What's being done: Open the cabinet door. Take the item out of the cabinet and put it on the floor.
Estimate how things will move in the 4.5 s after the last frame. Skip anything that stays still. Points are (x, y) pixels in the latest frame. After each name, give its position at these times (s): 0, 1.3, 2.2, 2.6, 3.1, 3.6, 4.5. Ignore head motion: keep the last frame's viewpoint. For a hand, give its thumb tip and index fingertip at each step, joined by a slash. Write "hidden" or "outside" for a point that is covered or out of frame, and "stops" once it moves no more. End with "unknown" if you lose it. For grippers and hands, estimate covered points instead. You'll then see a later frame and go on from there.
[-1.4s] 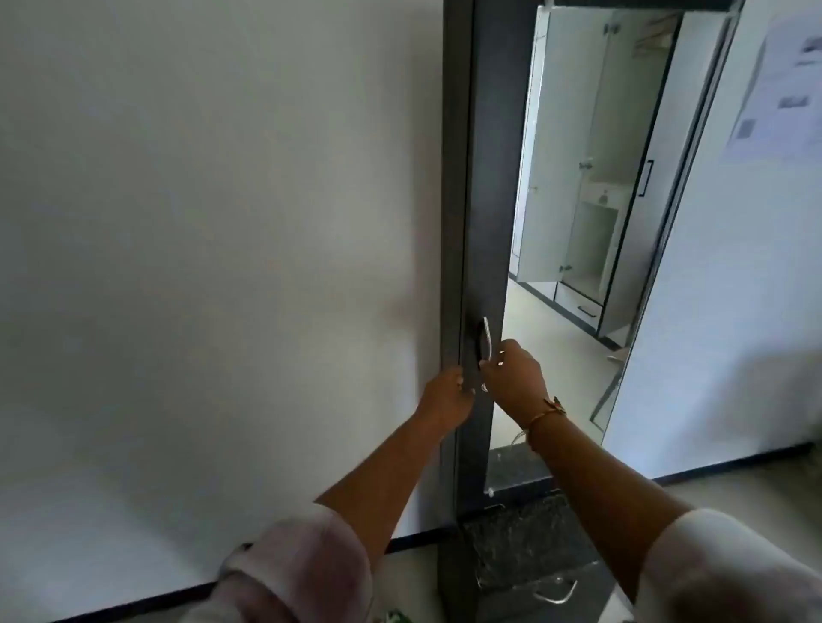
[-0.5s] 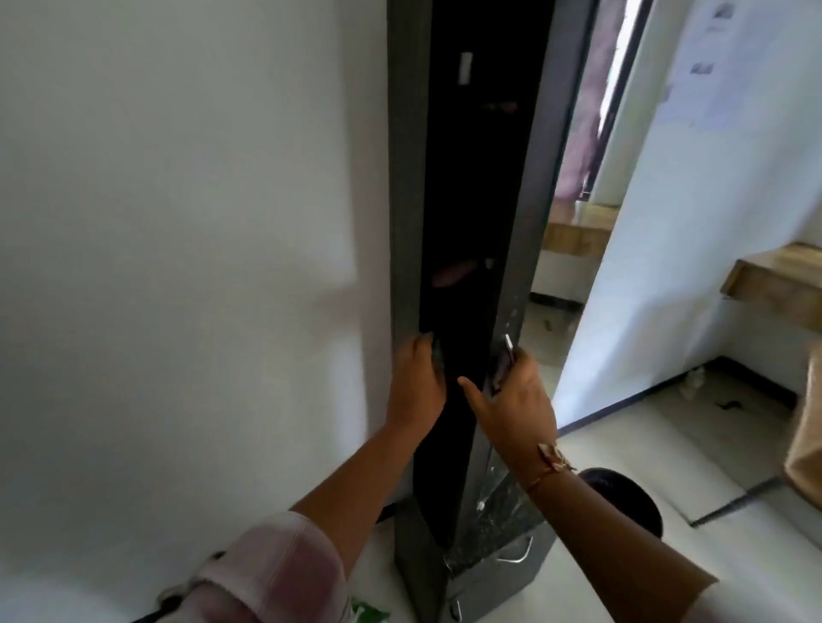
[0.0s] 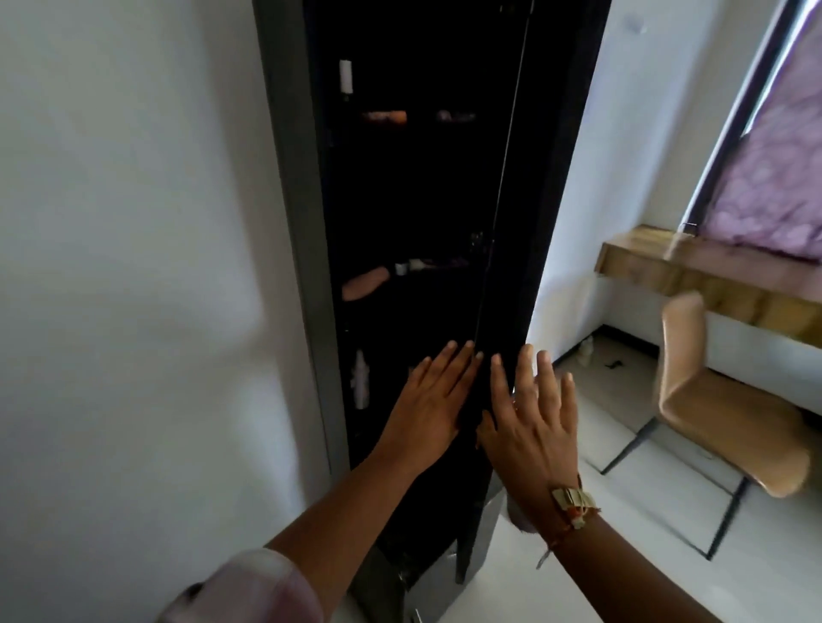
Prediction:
black mirrored cabinet door: (539, 206) (626, 209) (528, 292) stops
small dark bottle with white label: hidden (412, 366) (412, 366) (412, 366) (412, 366) (415, 364) (420, 386)
left hand: (465, 410)/(473, 353) (599, 385)/(625, 322) (546, 408)/(541, 348) (456, 420)/(431, 372) (419, 372)/(395, 342) (415, 359)/(407, 344) (422, 382)/(408, 373)
right hand: (489, 410)/(503, 356) (645, 381)/(703, 330) (565, 376)/(607, 329) (467, 399)/(491, 366) (435, 359)/(444, 370) (420, 354)/(434, 362) (430, 371)/(432, 382)

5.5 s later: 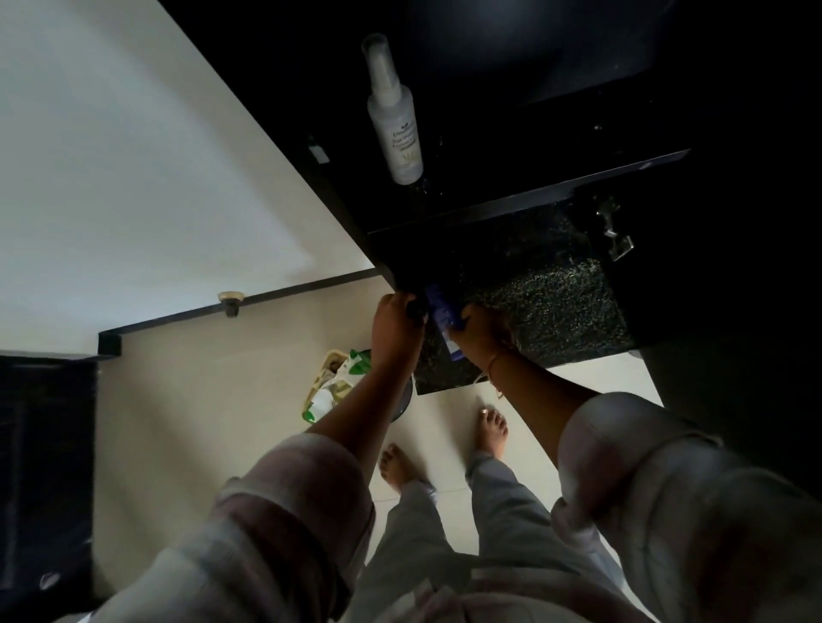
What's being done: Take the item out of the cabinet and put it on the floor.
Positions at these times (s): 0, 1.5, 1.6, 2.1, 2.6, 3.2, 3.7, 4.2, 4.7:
white spray bottle: (393, 116) (396, 122) (396, 120) (414, 145) (412, 330) (418, 335) (422, 328) stops
left hand: (421, 310)/(418, 299) (433, 193)/(412, 162) (428, 150)/(401, 112) (436, 140)/(418, 131) (424, 331)/(414, 327) (431, 344)/(419, 337) (437, 337)/(425, 323) (442, 350)/(410, 301) (444, 202)/(424, 137)
right hand: (447, 328)/(456, 329) (462, 168)/(461, 174) (462, 122)/(463, 121) (472, 156)/(469, 125) (460, 296)/(463, 290) (471, 331)/(473, 322) (470, 327)/(472, 319) (462, 329)/(465, 318) (486, 189)/(499, 153)

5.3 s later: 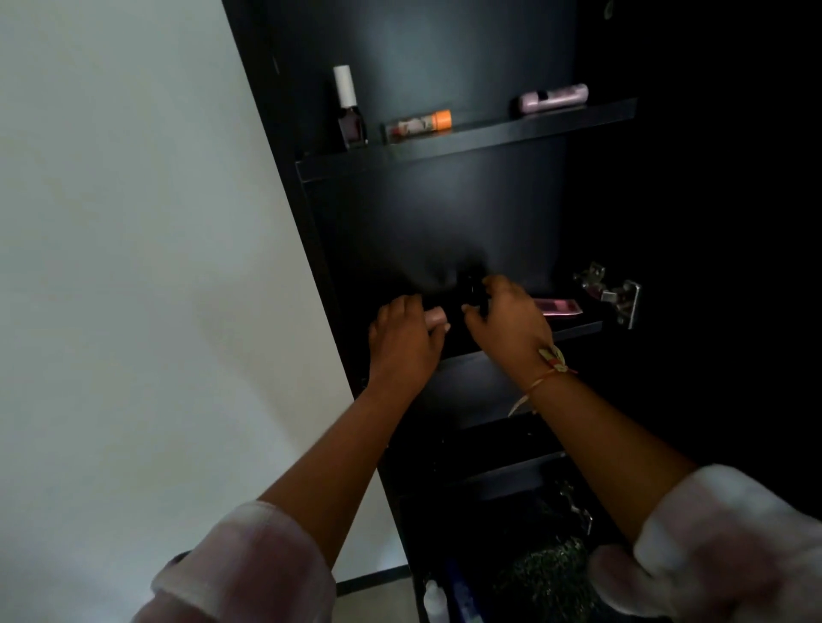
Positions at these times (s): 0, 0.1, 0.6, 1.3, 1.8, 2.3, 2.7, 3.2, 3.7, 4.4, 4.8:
peach rounded bottle: (424, 321) (423, 321) (425, 321) (434, 473) outside outside outside outside outside stops
light blue nail polish with black cap: (480, 295) (479, 294) (475, 298) (488, 470) outside outside outside outside stops
pink tube with white cap: (550, 307) (550, 307) (550, 307) (550, 307) (550, 307) (550, 307) (550, 307) (550, 307) (550, 307) (550, 307) (520, 304)
left hand: (443, 322)/(417, 295) (441, 325)/(419, 307) (436, 322)/(420, 311) (446, 473)/(435, 460) outside outside outside outside outside/(429, 603) (474, 382)/(453, 343) (495, 327)/(469, 301)
right hand: (466, 308)/(485, 284) (461, 304)/(481, 281) (461, 300)/(475, 292) (476, 457)/(484, 466) outside outside outside outside outside/(489, 596) (502, 371)/(520, 339) (509, 321)/(528, 290)

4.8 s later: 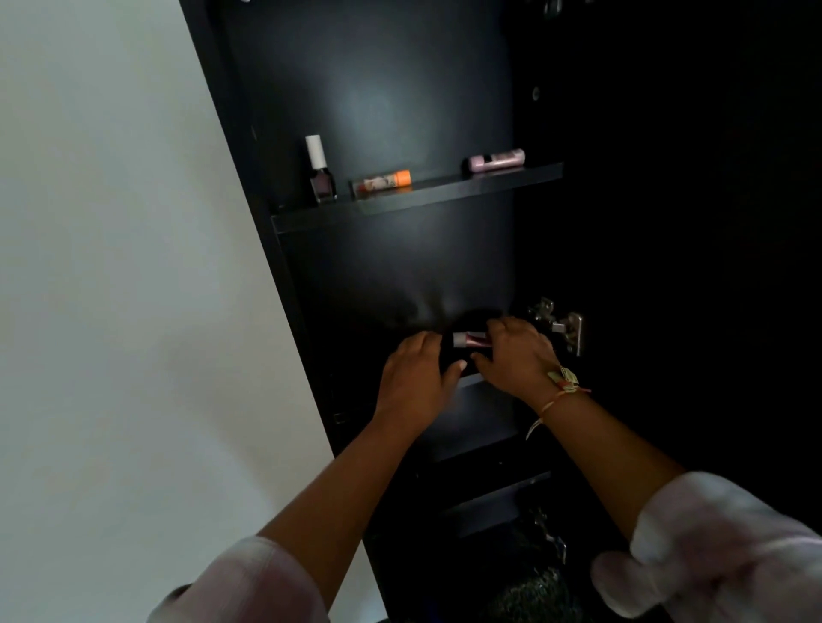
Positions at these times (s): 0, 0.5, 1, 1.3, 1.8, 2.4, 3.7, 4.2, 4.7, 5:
pink tube with white cap: (483, 339) (471, 346) (474, 410) (497, 553) outside outside stops
dark nail polish with white cap: (320, 170) (320, 170) (320, 170) (320, 170) (320, 170) (320, 170) (320, 170) (322, 160) (324, 149) (333, 161)
left hand: (461, 362)/(436, 338) (453, 374)/(425, 343) (459, 465)/(443, 425) (457, 574)/(443, 531) outside/(436, 604) outside/(439, 604) (433, 375)/(413, 327) (379, 189)/(346, 137) (345, 158)/(321, 138) (340, 150)/(323, 132)
right hand: (474, 355)/(490, 326) (481, 347)/(479, 346) (485, 422)/(484, 418) (488, 533)/(505, 577) outside outside (446, 360)/(477, 306) (394, 175)/(415, 145) (389, 174)/(395, 168) (388, 177)/(391, 174)

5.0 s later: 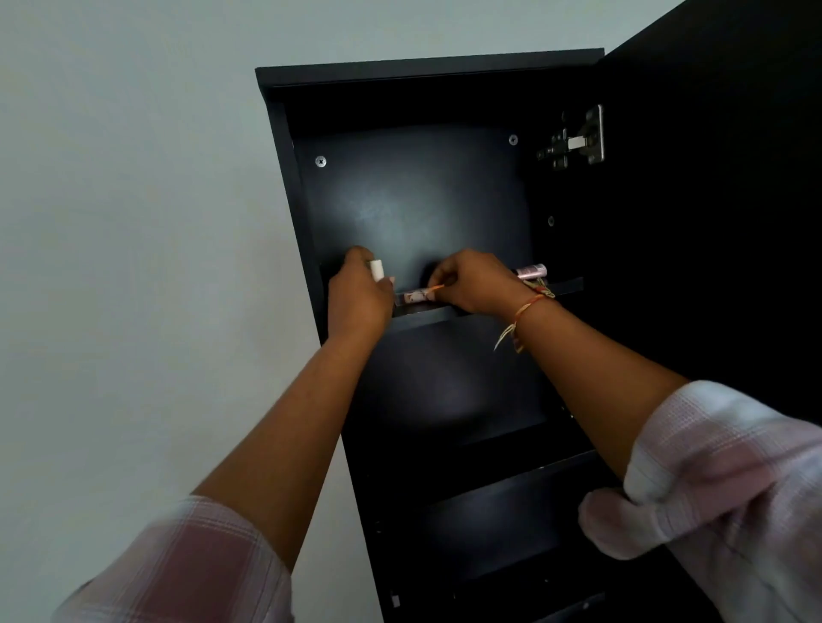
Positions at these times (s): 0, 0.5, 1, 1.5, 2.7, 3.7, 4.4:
dark nail polish with white cap: (380, 279) (408, 303) (487, 519) outside hidden hidden outside
orange lip balm with clear cap: (424, 294) (454, 294) (519, 512) outside outside outside hidden
left hand: (390, 273)/(375, 259) (421, 292)/(402, 284) (498, 517)/(487, 508) outside outside outside outside
right hand: (430, 293)/(431, 289) (463, 311)/(470, 302) (523, 532)/(511, 517) outside outside outside outside

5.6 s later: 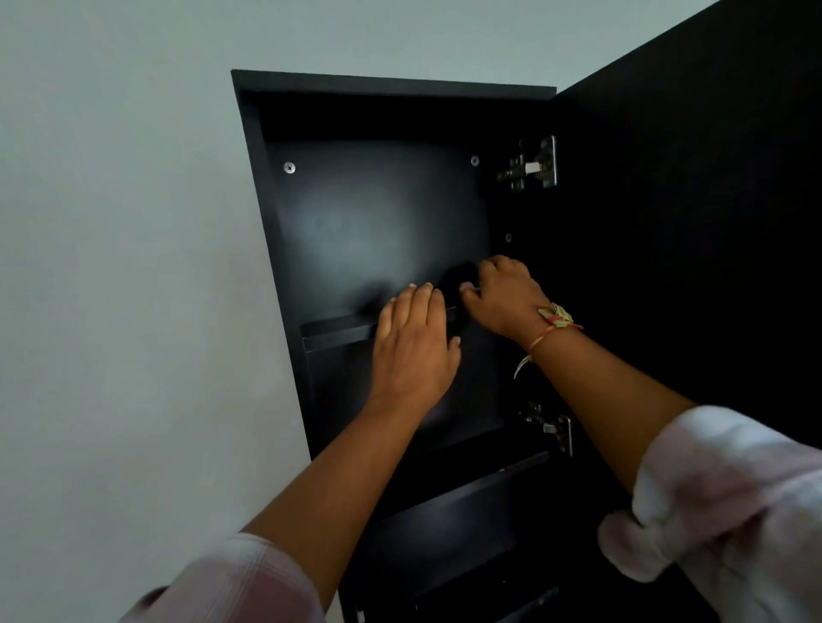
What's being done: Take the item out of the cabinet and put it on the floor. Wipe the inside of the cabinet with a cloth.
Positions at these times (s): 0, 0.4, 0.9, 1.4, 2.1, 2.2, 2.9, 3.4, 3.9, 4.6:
pale pink lipstick: (473, 288) (464, 291) (452, 295) (491, 497) outside outside outside stops
left hand: (455, 339)/(433, 291) (446, 340)/(424, 295) (452, 358)/(431, 312) (495, 553)/(475, 500) outside outside outside outside outside outside
right hand: (466, 286)/(484, 275) (461, 286)/(470, 281) (437, 301)/(447, 305) (479, 504)/(484, 509) outside outside outside outside outside outside

